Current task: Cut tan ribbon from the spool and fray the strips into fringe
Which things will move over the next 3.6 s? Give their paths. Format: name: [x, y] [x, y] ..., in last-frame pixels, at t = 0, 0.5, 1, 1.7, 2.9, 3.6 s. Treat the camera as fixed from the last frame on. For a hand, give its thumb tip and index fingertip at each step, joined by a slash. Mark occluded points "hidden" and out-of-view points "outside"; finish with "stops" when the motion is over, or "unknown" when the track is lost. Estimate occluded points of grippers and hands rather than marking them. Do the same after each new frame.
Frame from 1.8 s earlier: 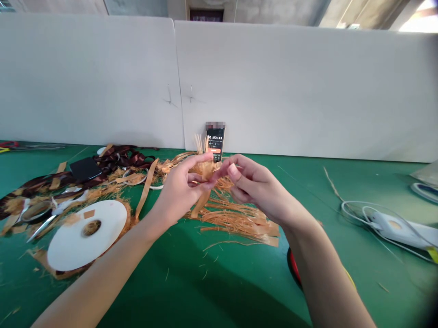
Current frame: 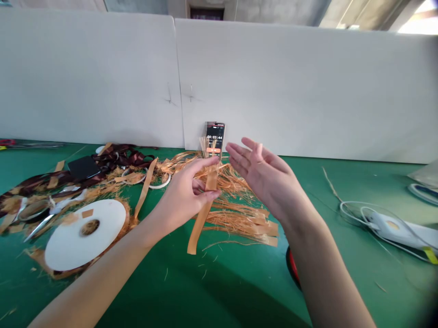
partly frayed tan ribbon strip: [209, 193] [205, 188] [204, 187] [207, 190] [204, 182] [209, 189]
left hand: [220, 191]/[219, 159] [217, 184]/[213, 152] [217, 183]/[213, 152] [219, 188]/[215, 156] [216, 185]/[211, 154] [223, 191]/[220, 157]
right hand: [254, 142]/[241, 138] [238, 155]/[222, 174] [245, 155]/[221, 199] [250, 150]/[226, 178] [242, 158]/[221, 201] [256, 153]/[225, 195]

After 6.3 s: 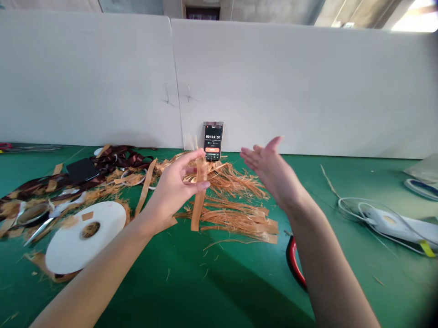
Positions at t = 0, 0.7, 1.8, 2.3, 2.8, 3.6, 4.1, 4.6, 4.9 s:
partly frayed tan ribbon strip: [201, 183] [202, 179] [206, 190] [206, 191] [210, 202] [213, 198] [211, 194] [212, 194] [211, 189]
left hand: [211, 183]/[206, 151] [214, 185]/[204, 149] [217, 189]/[206, 151] [216, 191]/[206, 152] [221, 193]/[212, 188] [222, 195]/[221, 169] [222, 198]/[220, 167] [224, 196]/[221, 168] [221, 191]/[219, 164]
right hand: [284, 131]/[243, 134] [309, 126]/[247, 128] [266, 133]/[229, 142] [239, 161]/[237, 186] [253, 152]/[255, 158] [276, 132]/[232, 141] [275, 131]/[226, 145] unknown

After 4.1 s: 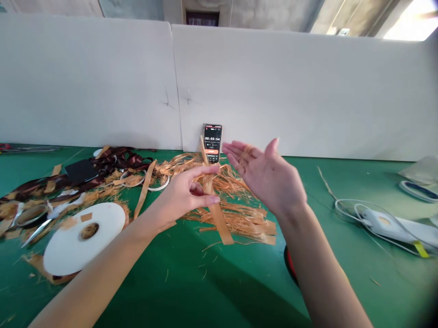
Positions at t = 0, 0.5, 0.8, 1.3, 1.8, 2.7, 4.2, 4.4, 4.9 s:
left hand: [222, 199]/[219, 169] [223, 197]/[220, 169] [220, 192]/[218, 166] [218, 194]/[217, 167] [223, 200]/[219, 169] [224, 203]/[223, 169] [220, 205]/[218, 171] [220, 206]/[217, 171] [220, 209]/[219, 174]

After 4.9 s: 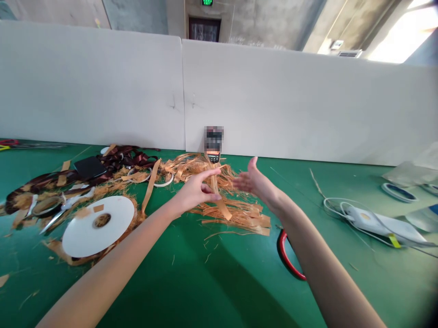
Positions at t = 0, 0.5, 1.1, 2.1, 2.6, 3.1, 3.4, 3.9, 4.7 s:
left hand: [223, 199]/[221, 171] [221, 197]/[219, 169] [222, 198]/[220, 171] [218, 196]/[215, 170] [218, 196]/[214, 170] [217, 195]/[213, 168] [215, 196]/[212, 170] [215, 194]/[215, 170] [219, 187]/[223, 177]
right hand: [255, 155]/[231, 175] [263, 151]/[228, 168] [271, 149]/[225, 176] [256, 156]/[227, 191] [253, 160]/[226, 199] [262, 157]/[229, 194] [258, 159]/[233, 171] [250, 158]/[238, 172] [235, 154]/[232, 152]

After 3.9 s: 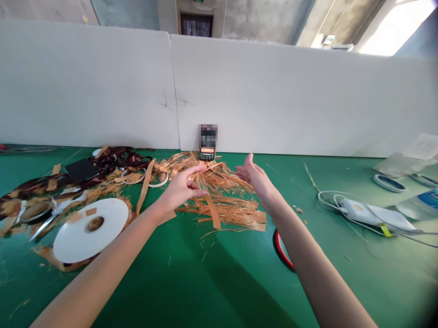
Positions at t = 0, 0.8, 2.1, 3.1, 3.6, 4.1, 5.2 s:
partly frayed tan ribbon strip: [207, 194] [213, 183] [215, 194] [215, 194] [216, 195] [214, 191] [210, 188]
left hand: [208, 192]/[208, 168] [212, 185]/[216, 174] [221, 191]/[221, 178] [219, 197]/[221, 182] [219, 197]/[221, 183] [217, 193]/[218, 179] [213, 188]/[214, 176]
right hand: [242, 154]/[232, 169] [227, 150]/[224, 149] [245, 148]/[229, 164] [247, 144]/[233, 160] [259, 137]/[231, 152] [263, 136]/[226, 151] [238, 163]/[225, 216]

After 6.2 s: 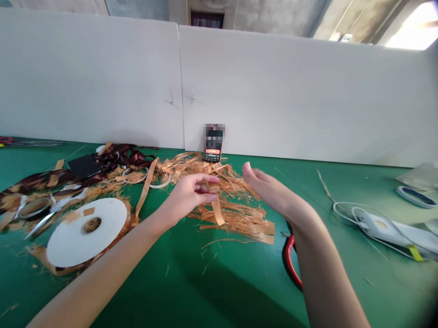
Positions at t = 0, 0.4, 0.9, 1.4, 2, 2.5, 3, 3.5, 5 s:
partly frayed tan ribbon strip: [215, 195] [212, 192] [212, 193] [213, 196] [220, 189] [230, 228] [242, 259] [234, 251] [202, 226]
left hand: [219, 197]/[220, 182] [217, 194]/[218, 179] [216, 196]/[219, 181] [218, 199]/[220, 184] [218, 182]/[220, 176] [179, 188]/[185, 184] [216, 299]/[225, 272] [218, 295]/[224, 274] [202, 213]/[196, 207]
right hand: [242, 163]/[235, 180] [242, 167]/[238, 198] [238, 163]/[232, 190] [243, 162]/[236, 173] [215, 192]/[216, 182] [232, 237]/[231, 223] [240, 276]/[237, 254] [268, 243]/[248, 239] [240, 210]/[238, 209]

